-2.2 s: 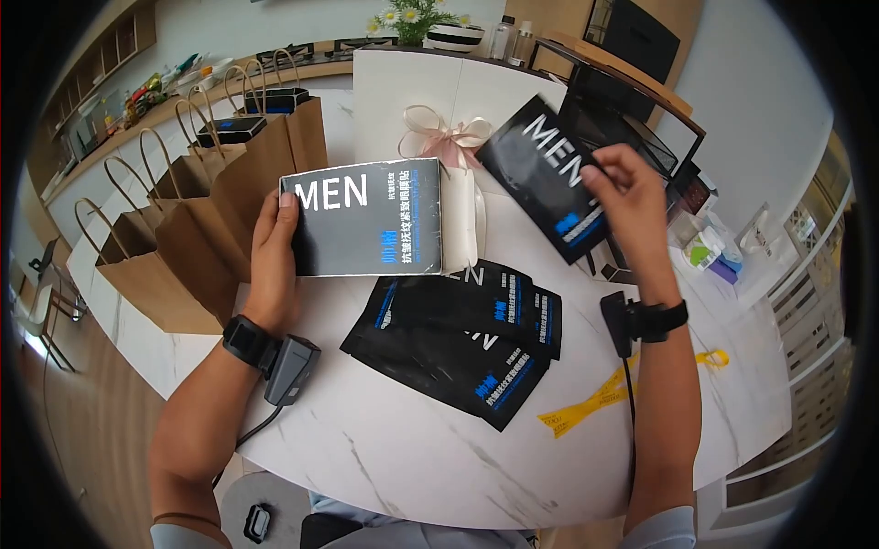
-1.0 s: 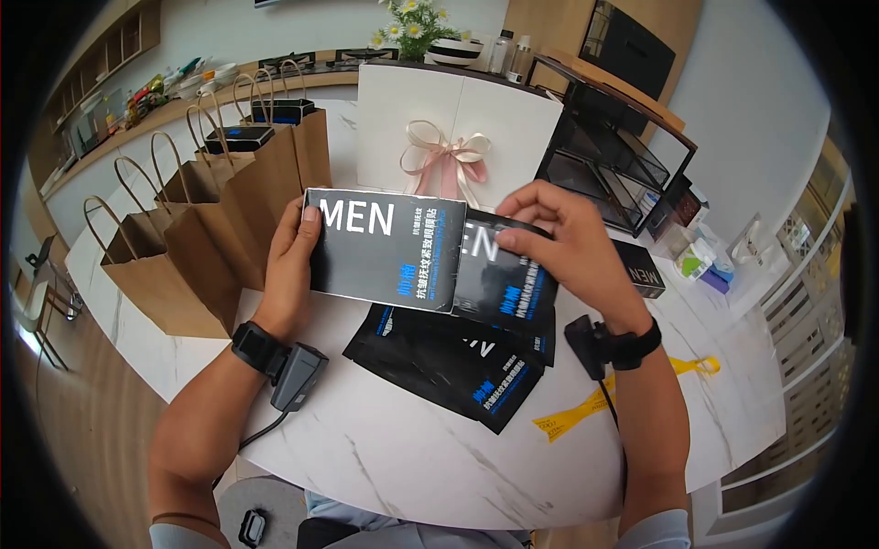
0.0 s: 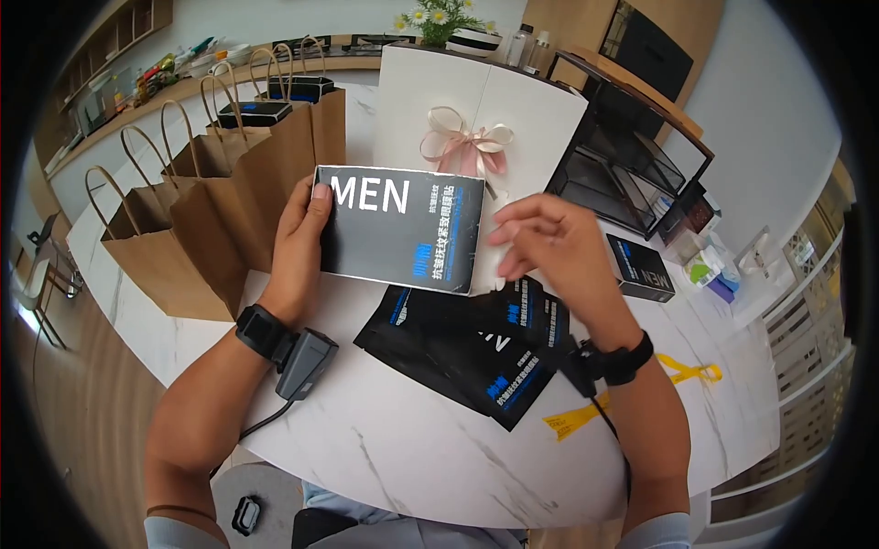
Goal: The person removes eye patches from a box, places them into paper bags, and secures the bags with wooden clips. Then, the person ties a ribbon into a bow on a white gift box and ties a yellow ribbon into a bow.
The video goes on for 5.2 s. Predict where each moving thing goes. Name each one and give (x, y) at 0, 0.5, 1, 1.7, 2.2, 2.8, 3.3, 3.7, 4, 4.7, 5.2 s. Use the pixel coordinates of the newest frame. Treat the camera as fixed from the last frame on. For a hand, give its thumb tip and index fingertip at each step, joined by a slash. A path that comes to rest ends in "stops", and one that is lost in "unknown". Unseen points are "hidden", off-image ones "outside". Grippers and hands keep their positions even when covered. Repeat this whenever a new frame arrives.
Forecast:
black MEN eye patch sachet: (501, 310) (511, 289) (548, 228) (535, 267) (504, 242) hidden hidden hidden hidden hidden hidden
black MEN eye patch sachet: hidden hidden (512, 308) (512, 308) (512, 308) (512, 308) (523, 279) (557, 219) (541, 251) (505, 251) hidden
right hand: (509, 230)/(496, 224) (518, 294)/(526, 255) (580, 228)/(579, 217) (555, 261)/(547, 245) (541, 234)/(541, 240) (511, 270)/(523, 250) (530, 280)/(542, 243) (592, 219)/(590, 205) (572, 245)/(566, 231) (541, 231)/(540, 230) (509, 244)/(512, 251)

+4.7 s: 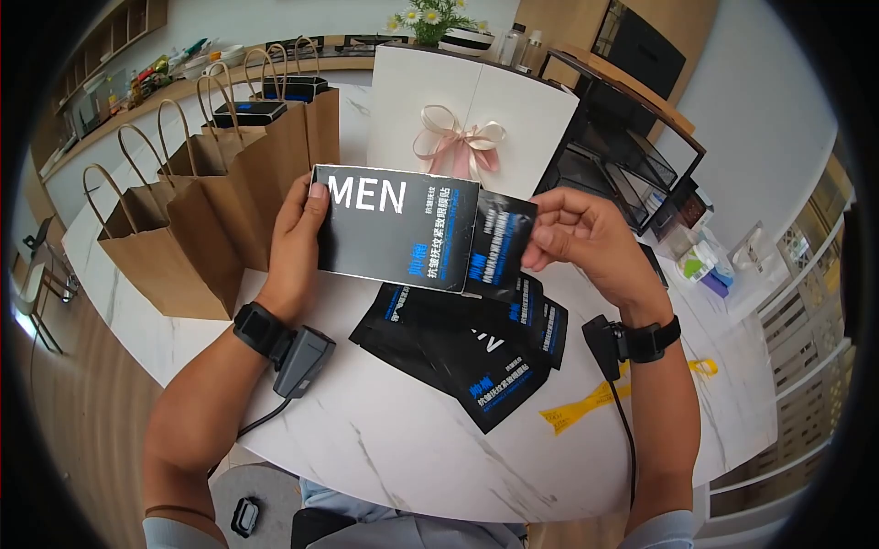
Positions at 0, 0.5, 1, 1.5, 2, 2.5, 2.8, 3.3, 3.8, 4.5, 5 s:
black MEN eye patch sachet: (508, 313) (508, 313) (507, 284) (542, 237) (519, 269) (490, 247) hidden hidden hidden hidden hidden
black MEN eye patch sachet: hidden hidden hidden (506, 307) (506, 307) (506, 307) (506, 307) (498, 278) (534, 224) (508, 262) hidden
right hand: (533, 225)/(532, 225) (501, 239)/(504, 246) (516, 284)/(531, 257) (568, 234)/(567, 224) (518, 250)/(513, 232) (510, 236)/(504, 229) (497, 244)/(501, 248) (514, 295)/(524, 264) (570, 226)/(571, 212) (523, 240)/(539, 234) (510, 237)/(501, 236)

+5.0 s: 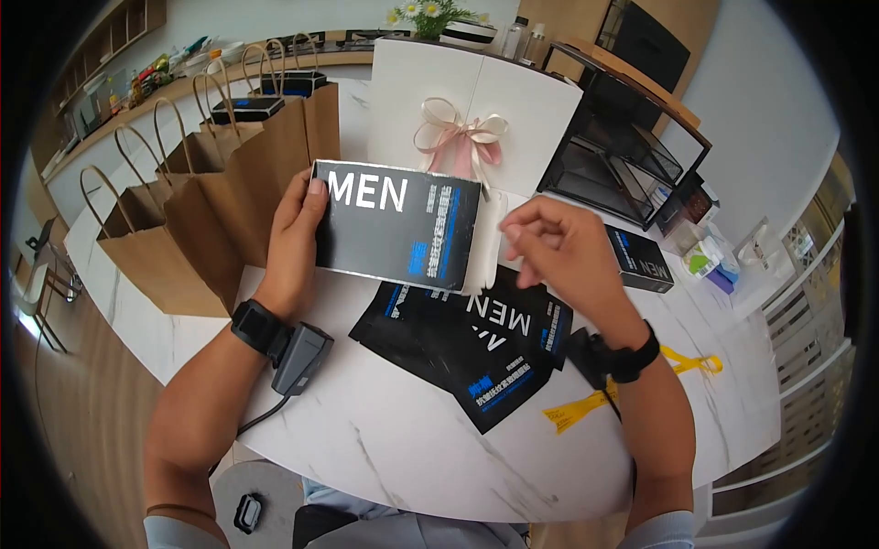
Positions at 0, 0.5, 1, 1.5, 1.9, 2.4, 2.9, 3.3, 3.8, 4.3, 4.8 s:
black MEN eye patch box: (396, 225) (386, 216) (384, 215) (385, 216) (386, 219) (392, 222) (391, 219) (386, 215) (384, 211) (385, 213) (389, 222)
black MEN eye patch sachet: (492, 313) (498, 285) (547, 214) (546, 225) (527, 248) (503, 242) hidden hidden hidden hidden hidden
black MEN eye patch sachet: (474, 362) (474, 362) (474, 362) (474, 362) (474, 362) (474, 362) (474, 362) (468, 336) (471, 319) (539, 230) (529, 258)
left hand: (317, 178)/(338, 172) (306, 177)/(326, 171) (306, 177)/(327, 173) (307, 176)/(329, 173) (309, 178)/(330, 172) (315, 176)/(334, 170) (310, 175)/(333, 169) (305, 176)/(326, 169) (301, 176)/(319, 168) (303, 177)/(324, 171) (313, 177)/(333, 172)
right hand: (512, 232)/(503, 231) (523, 278)/(535, 260) (579, 216)/(581, 210) (574, 227)/(577, 221) (551, 243)/(554, 237) (526, 224)/(531, 216) (487, 232)/(481, 233) (499, 312)/(517, 282) (502, 331)/(512, 293) (575, 227)/(565, 207) (554, 244)/(538, 226)

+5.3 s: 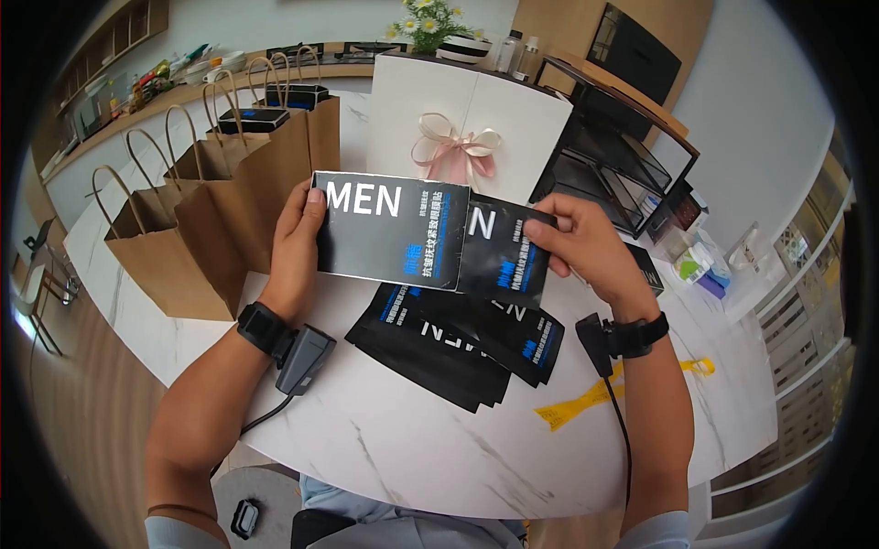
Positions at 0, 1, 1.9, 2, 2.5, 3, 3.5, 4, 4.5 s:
black MEN eye patch box: (390, 231) (393, 220) (385, 215) (383, 211) (381, 188) (205, 38) (186, 119) (201, 163) (181, 166)
left hand: (315, 187)/(336, 182) (320, 193)/(349, 193) (324, 195)/(357, 194) (326, 193)/(357, 192) (323, 190)/(338, 176) (317, 187)/(345, 185) (337, 197)/(361, 191) (346, 203)/(367, 195) (353, 218)/(382, 214)
right hand: (523, 229)/(529, 234) (453, 301)/(496, 150) (408, 263)/(449, 142) (417, 216)/(458, 125) (428, 130)/(453, 112) outside (189, 86)/(231, 47) (202, 158)/(212, 131) (191, 178)/(212, 143)

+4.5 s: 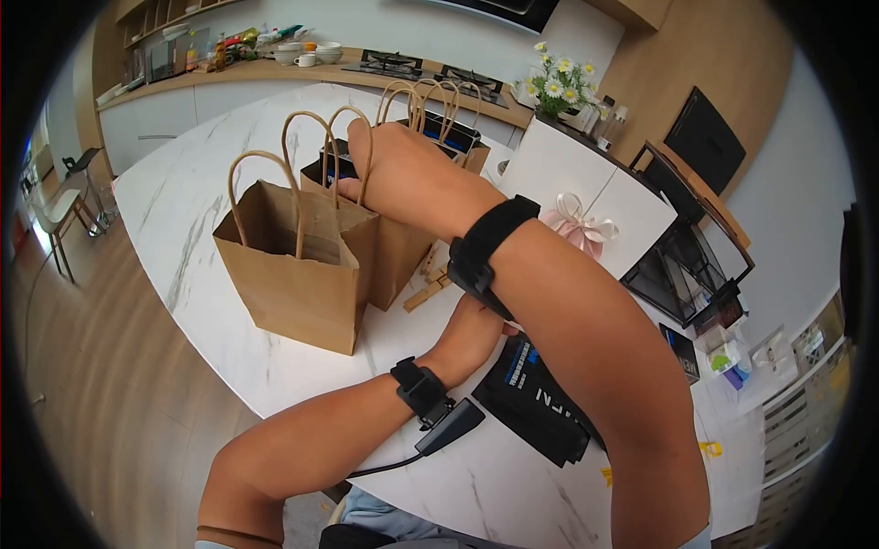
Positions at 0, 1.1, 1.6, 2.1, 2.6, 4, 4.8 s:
black MEN eye patch box: (334, 174) (352, 167) (372, 185) stops
black MEN eye patch box: (680, 351) (680, 351) (680, 351) (680, 351) (674, 355) (547, 276) (532, 282)
black MEN eye patch sachet: (584, 392) (584, 392) (584, 392) (584, 392) (584, 392) (584, 389) (636, 333)
left hand: (508, 286)/(527, 286) (512, 293)/(528, 301) (513, 281)/(513, 277) (519, 287)/(528, 287) (509, 279)/(519, 284) (511, 256)/(506, 259) (488, 253)/(490, 251)
right hand: (337, 189)/(368, 157) (349, 185)/(376, 163) (532, 167)/(525, 165) (680, 337)/(687, 314) (669, 361)/(667, 358) (589, 396)/(611, 368) (640, 319)/(644, 303)

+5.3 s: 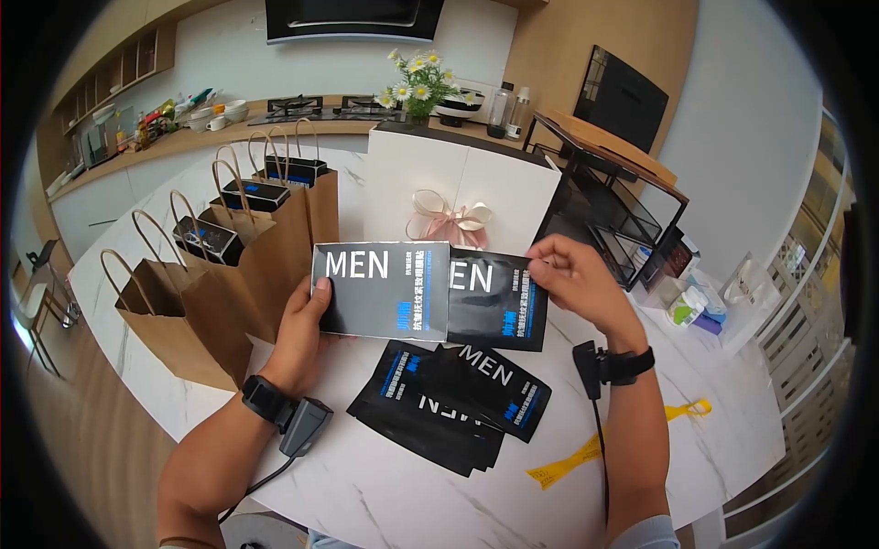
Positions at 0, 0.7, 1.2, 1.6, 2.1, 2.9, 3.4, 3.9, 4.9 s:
black MEN eye patch sachet: (483, 299) (464, 302) (472, 281) (480, 296) (465, 303) hidden hidden hidden hidden
black MEN eye patch sachet: (482, 386) (482, 386) (482, 386) (482, 386) (482, 386) (482, 386) (493, 362) (534, 290) (496, 309)
left hand: (328, 276)/(347, 277) (329, 276)/(354, 276) (314, 274)/(343, 271) (308, 273)/(336, 269) (319, 276)/(351, 272) (304, 272)/(334, 270) (303, 273)/(331, 270) (308, 272)/(336, 272) (322, 276)/(350, 270)
right hand: (524, 273)/(528, 263) (478, 306)/(468, 298) (485, 285)/(498, 290) (516, 304)/(523, 312) (465, 323)/(453, 322) (498, 364)/(521, 332) (511, 359)/(508, 337) (549, 275)/(547, 269) (529, 305)/(536, 297)

